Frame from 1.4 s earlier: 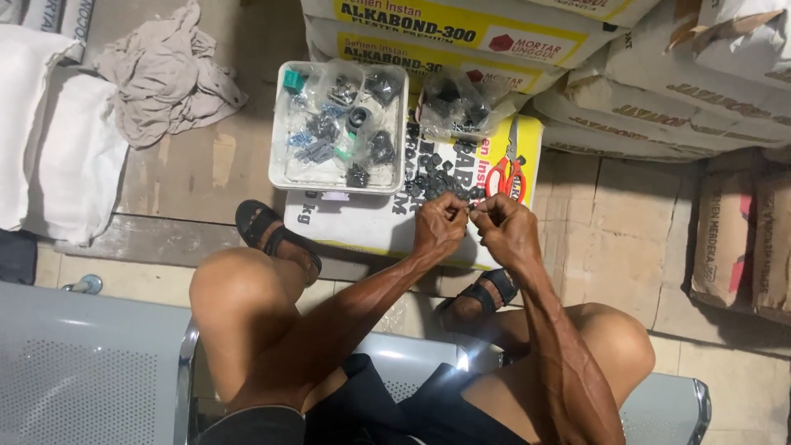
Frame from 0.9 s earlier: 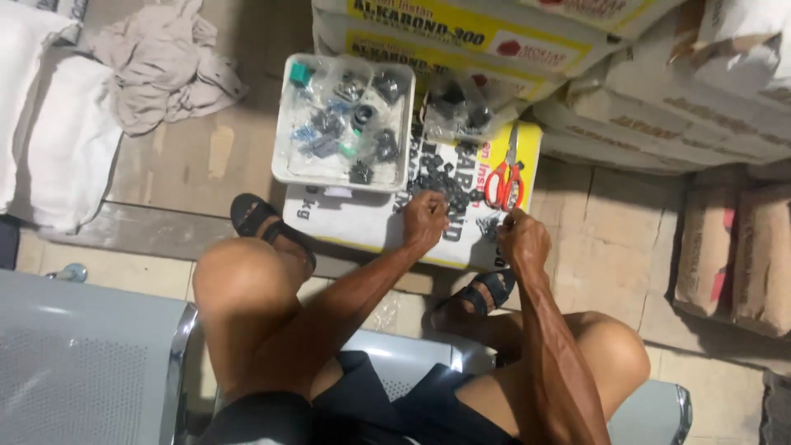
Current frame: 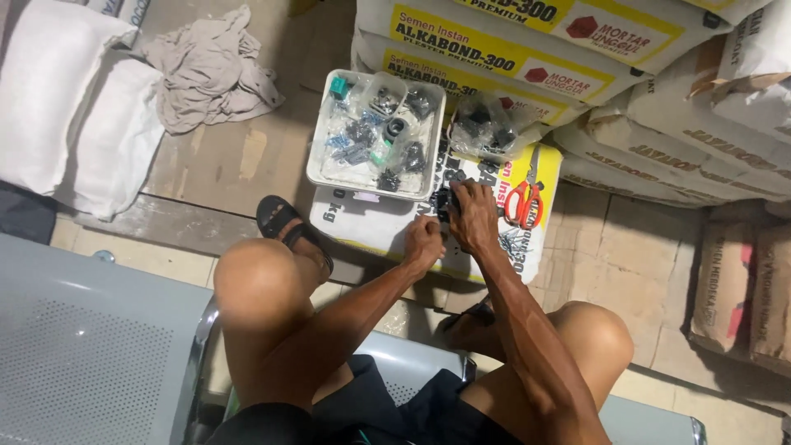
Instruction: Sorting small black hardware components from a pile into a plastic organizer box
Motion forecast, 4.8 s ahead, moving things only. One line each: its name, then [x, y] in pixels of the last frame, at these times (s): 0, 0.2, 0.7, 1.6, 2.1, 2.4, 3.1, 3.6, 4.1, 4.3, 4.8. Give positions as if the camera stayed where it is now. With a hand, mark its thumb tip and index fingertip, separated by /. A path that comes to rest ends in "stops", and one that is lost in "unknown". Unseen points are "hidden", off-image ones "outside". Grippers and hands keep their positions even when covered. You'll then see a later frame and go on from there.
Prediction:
small black plastic clip: hidden hidden [504, 218] [483, 222] [494, 211] [490, 215] hidden hidden hidden hidden hidden
small black plastic clip: hidden hidden hidden hidden hidden hidden hidden hidden [503, 217] [510, 210] [492, 201]
left hand: [434, 224]/[439, 228] [443, 228]/[439, 223] [487, 222]/[504, 208] [478, 219]/[484, 221] [494, 209]/[492, 206] [482, 208]/[485, 209] [457, 219]/[462, 214] [431, 229]/[437, 229] [494, 226]/[503, 209] [490, 224]/[497, 218] [480, 209]/[481, 211]
right hand: [453, 207]/[453, 185] [448, 201]/[446, 190] [509, 220]/[508, 211] [490, 223]/[488, 217] [490, 214]/[490, 208] [494, 224]/[494, 216] [496, 223]/[499, 220] [440, 203]/[439, 193] [509, 222]/[506, 213] [518, 216]/[514, 209] [496, 211]/[497, 203]

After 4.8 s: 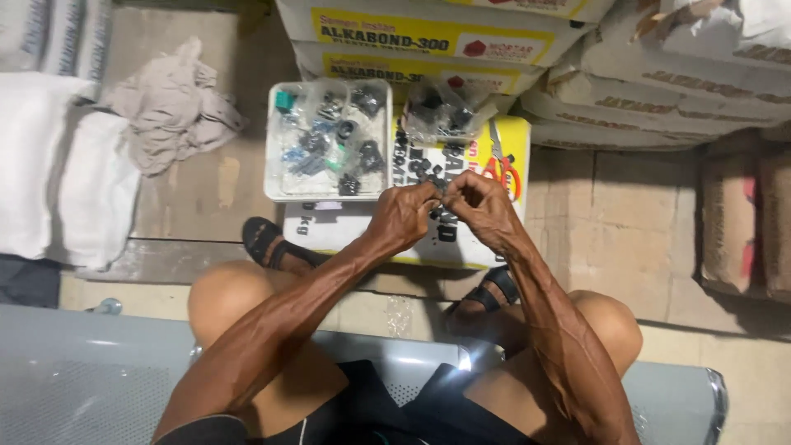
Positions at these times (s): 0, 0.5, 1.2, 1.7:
small black plastic clip: [441, 192] [450, 183] [461, 200] hidden
left hand: [433, 201]/[435, 203] [444, 179]/[445, 177] [457, 192]/[454, 200] [442, 210]/[441, 206]
right hand: [443, 202]/[444, 194] [444, 194]/[445, 185] [461, 209]/[473, 203] [481, 206]/[485, 200]

